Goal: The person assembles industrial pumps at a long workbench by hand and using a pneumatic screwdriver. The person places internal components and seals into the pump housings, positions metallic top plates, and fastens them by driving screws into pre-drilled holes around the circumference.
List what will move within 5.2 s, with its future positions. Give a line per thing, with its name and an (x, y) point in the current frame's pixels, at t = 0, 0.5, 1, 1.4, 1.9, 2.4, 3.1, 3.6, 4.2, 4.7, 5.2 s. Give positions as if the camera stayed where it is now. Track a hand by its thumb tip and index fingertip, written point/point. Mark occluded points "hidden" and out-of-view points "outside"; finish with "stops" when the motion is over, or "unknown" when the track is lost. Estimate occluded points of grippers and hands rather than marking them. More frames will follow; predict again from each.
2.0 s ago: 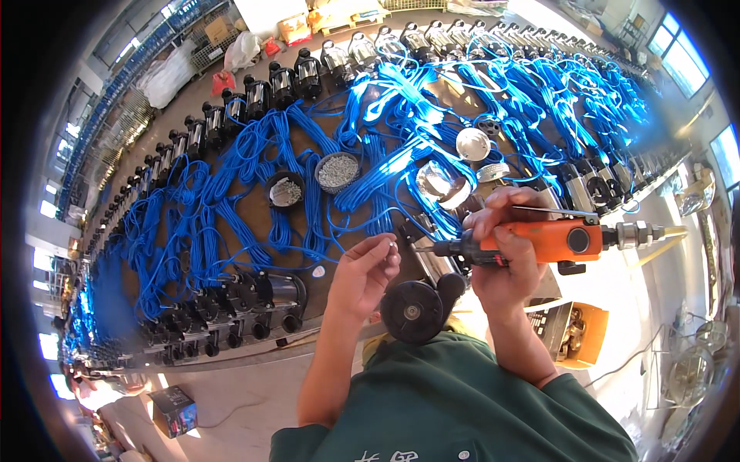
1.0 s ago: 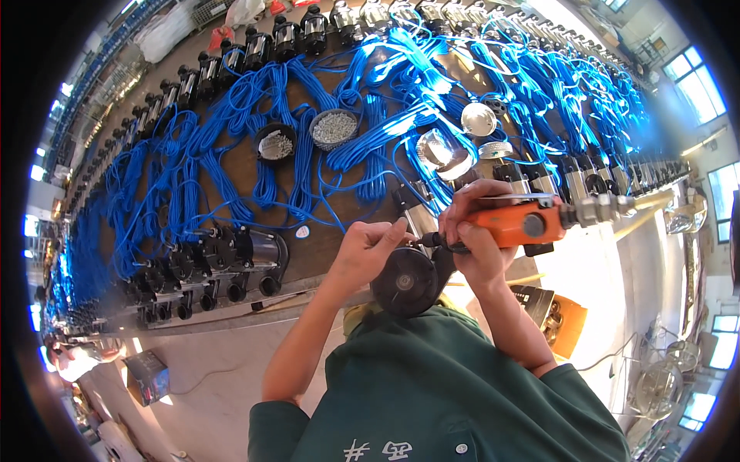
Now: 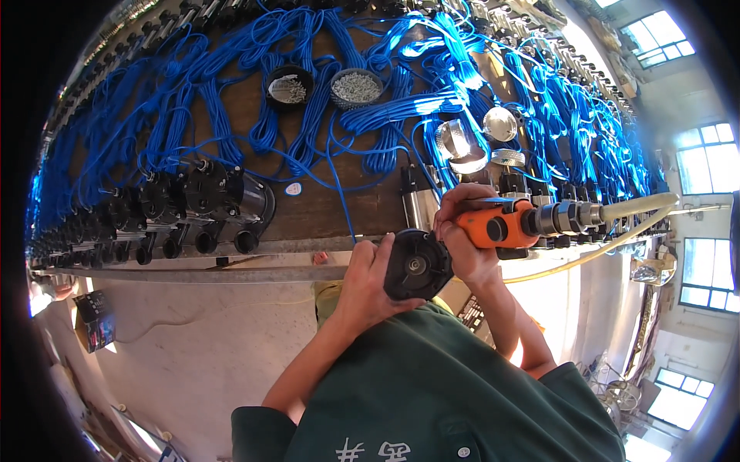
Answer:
orange pneumatic screwdriver: (495, 225) (508, 228) (535, 272) (528, 285) (532, 283) (531, 287) (508, 292) (476, 323) (492, 307) (527, 268) (539, 263)
handful of small silver screws: hidden hidden (353, 293) (381, 285) (394, 285) (395, 287) (395, 306) (365, 303) (336, 300) (384, 286) (396, 267)
left hand: (418, 301)/(392, 235) (413, 296)/(385, 237) (341, 274)/(355, 269) (369, 279)/(376, 279) (377, 284)/(386, 272) (379, 284)/(389, 277) (404, 309)/(406, 290) (412, 298)/(410, 284) (329, 285)/(331, 275) (362, 265)/(382, 274) (380, 248)/(398, 259)
right hand: (443, 223)/(449, 204) (457, 222)/(464, 192) (482, 270)/(501, 228) (470, 290)/(491, 247) (487, 284)/(497, 242) (482, 289)/(495, 250) (456, 298)/(469, 273) (427, 317)/(426, 308) (442, 305)/(447, 283) (483, 277)/(489, 233) (490, 269)/(503, 227)

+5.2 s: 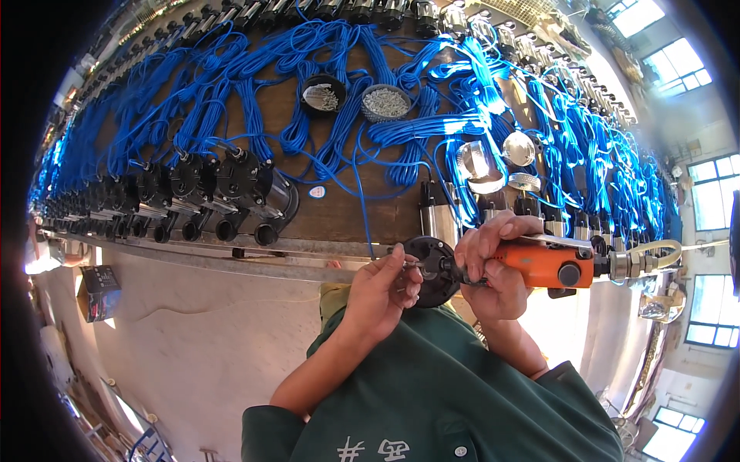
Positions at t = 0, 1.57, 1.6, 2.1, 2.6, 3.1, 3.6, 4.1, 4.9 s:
orange pneumatic screwdriver: (541, 263) (520, 259) (522, 260) (572, 268) (572, 272) (541, 314) (520, 314) (540, 302) (529, 290)
handful of small silver screws: (408, 268) hidden hidden (433, 252) (439, 262) hidden hidden hidden (403, 289)
left hand: (395, 249)/(411, 261) (387, 215)/(400, 219) (388, 212)/(401, 218) (424, 232)/(428, 246) (428, 239)/(436, 256) (443, 315)/(454, 294) (438, 304)/(431, 298) (357, 271)/(367, 259) (392, 270)/(413, 270)
right hand: (495, 267)/(509, 229) (475, 255)/(491, 232) (479, 257)/(493, 233) (527, 260)/(553, 232) (532, 271)/(546, 242) (499, 306)/(516, 289) (473, 300)/(483, 292) (493, 296)/(510, 272) (476, 289)/(495, 258)

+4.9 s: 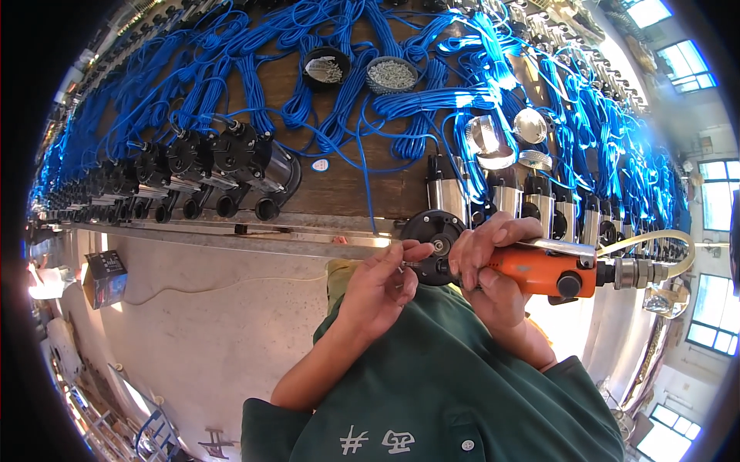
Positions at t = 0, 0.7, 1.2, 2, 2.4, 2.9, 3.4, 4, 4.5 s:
orange pneumatic screwdriver: (541, 271) (523, 258) (483, 246) (583, 255) (592, 273) (541, 264) (548, 285) (557, 274) (556, 277)
black and steel pump with blue cable: (435, 246) (435, 246) (435, 246) (435, 246) (435, 246) (435, 246) (435, 246) (435, 246) (426, 197)
handful of small silver screws: (406, 264) (412, 243) (423, 241) (442, 238) hidden hidden hidden hidden hidden
left hand: (395, 245)/(417, 245) (405, 243)/(412, 241) (366, 236)/(370, 226) (430, 227)/(441, 233) (467, 252)/(475, 249) (421, 203)/(442, 199) (351, 104)/(354, 107) (394, 65)/(393, 69) (437, 198)/(434, 164)
right hand: (483, 267)/(505, 234) (463, 249)/(486, 223) (427, 246)/(434, 222) (545, 251)/(558, 212) (559, 266)/(575, 236) (498, 249)/(507, 237) (503, 259)/(516, 237) (519, 255)/(533, 241) (534, 271)/(541, 253)

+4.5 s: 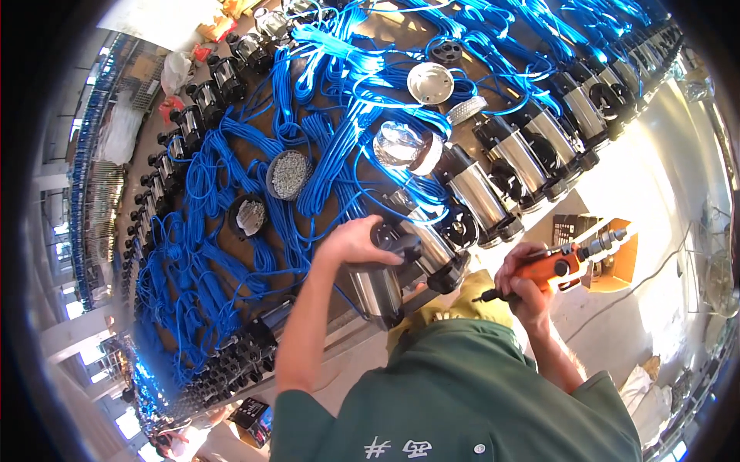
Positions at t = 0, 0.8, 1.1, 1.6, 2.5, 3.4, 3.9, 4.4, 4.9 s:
orange pneumatic screwdriver: (548, 267) (572, 227) (548, 223) (564, 265) (592, 241) (581, 250) (582, 255) (583, 247) (595, 264)
black and steel pump with blue cable: (382, 275) (409, 300) (423, 311) (436, 300) (472, 289) (448, 292) (446, 289) (430, 301) (430, 301)
round slotted steel plate: (399, 143) (399, 143) (399, 143) (399, 143) (449, 308) (441, 309) (440, 304) stops
left hand: (395, 259)/(378, 218) (423, 316)/(386, 279) (449, 324)/(400, 296) (457, 324)/(426, 281) (457, 336)/(434, 276) (436, 336)/(451, 287) (438, 334)/(447, 285) (267, 216)/(263, 213) (257, 216)/(257, 212)
right hand: (515, 282)/(516, 252) (547, 242)/(544, 217) (522, 242)/(518, 216) (538, 281)/(537, 256) (569, 249)/(568, 227) (562, 278)/(541, 269) (549, 271)/(549, 256) (554, 256)/(553, 244) (568, 269)/(569, 256)

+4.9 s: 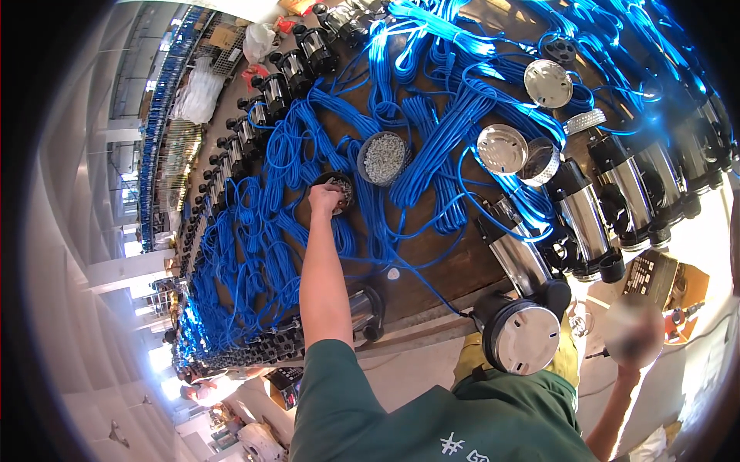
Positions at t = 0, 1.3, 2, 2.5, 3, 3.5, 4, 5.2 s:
orange pneumatic screwdriver: (671, 323) (680, 307) (695, 385) (685, 321) (678, 315) (698, 307) (689, 315) (699, 385)
few long silver screws: hidden (367, 213) (521, 329) hidden hidden hidden hidden (547, 337)
left hand: (338, 196)/(339, 191) (356, 210)/(364, 208) (506, 324)/(521, 326) (331, 176)/(333, 178) (336, 194)/(333, 194) (336, 193)/(335, 188) (348, 188)/(347, 182) (533, 337)/(544, 333)
right hand: (646, 321)/(650, 308) (657, 308)/(666, 282) (666, 387)/(690, 342) (665, 313)/(677, 288) (660, 307)/(671, 284) (664, 302)/(674, 278) (656, 319)/(665, 292) (671, 391)/(695, 351)

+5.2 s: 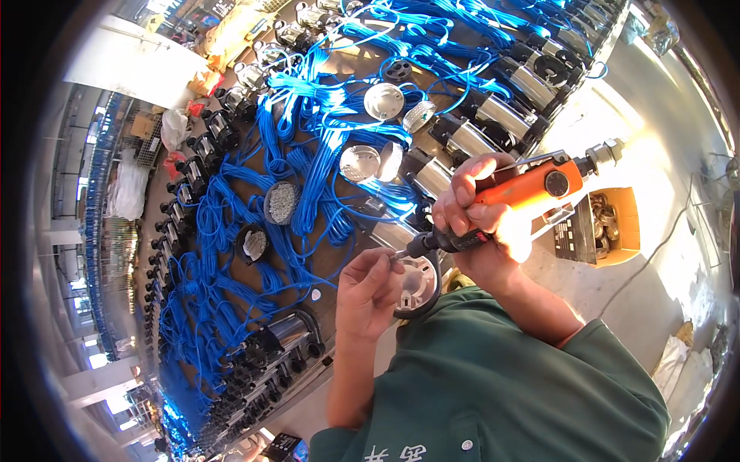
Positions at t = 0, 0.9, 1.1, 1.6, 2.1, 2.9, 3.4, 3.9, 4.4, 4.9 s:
orange pneumatic screwdriver: (523, 194) (492, 210) (475, 217) (476, 233) (477, 232) (468, 237) (451, 241) (446, 257) (463, 250) (448, 229)
black and steel pump with blue cable: (416, 291) (413, 280) (411, 288) (411, 291) (410, 287) (408, 287) (400, 288) stops
round slotted steel plate: (415, 283) (407, 280) (407, 284) (406, 285) (404, 282) (402, 281) (395, 285) stops
few long silver screws: (394, 256) hidden hidden hidden hidden hidden (346, 309) (375, 307) (382, 302) hidden
left hand: (381, 259)/(390, 254) (414, 295)/(384, 264) (433, 315)/(372, 268) (431, 304)/(377, 271) (429, 302)/(378, 271) (430, 303)/(376, 272) (338, 309)/(347, 298) (347, 298)/(365, 296) (357, 293)/(381, 300) (364, 259)/(384, 267)
right hand: (479, 214)/(472, 173) (454, 235)/(449, 205) (438, 240)/(430, 213) (433, 251)/(428, 225) (438, 248)/(434, 221) (428, 257)/(423, 235) (410, 265)/(406, 224) (407, 284)/(398, 246) (420, 276)/(415, 239) (401, 254)/(395, 221)

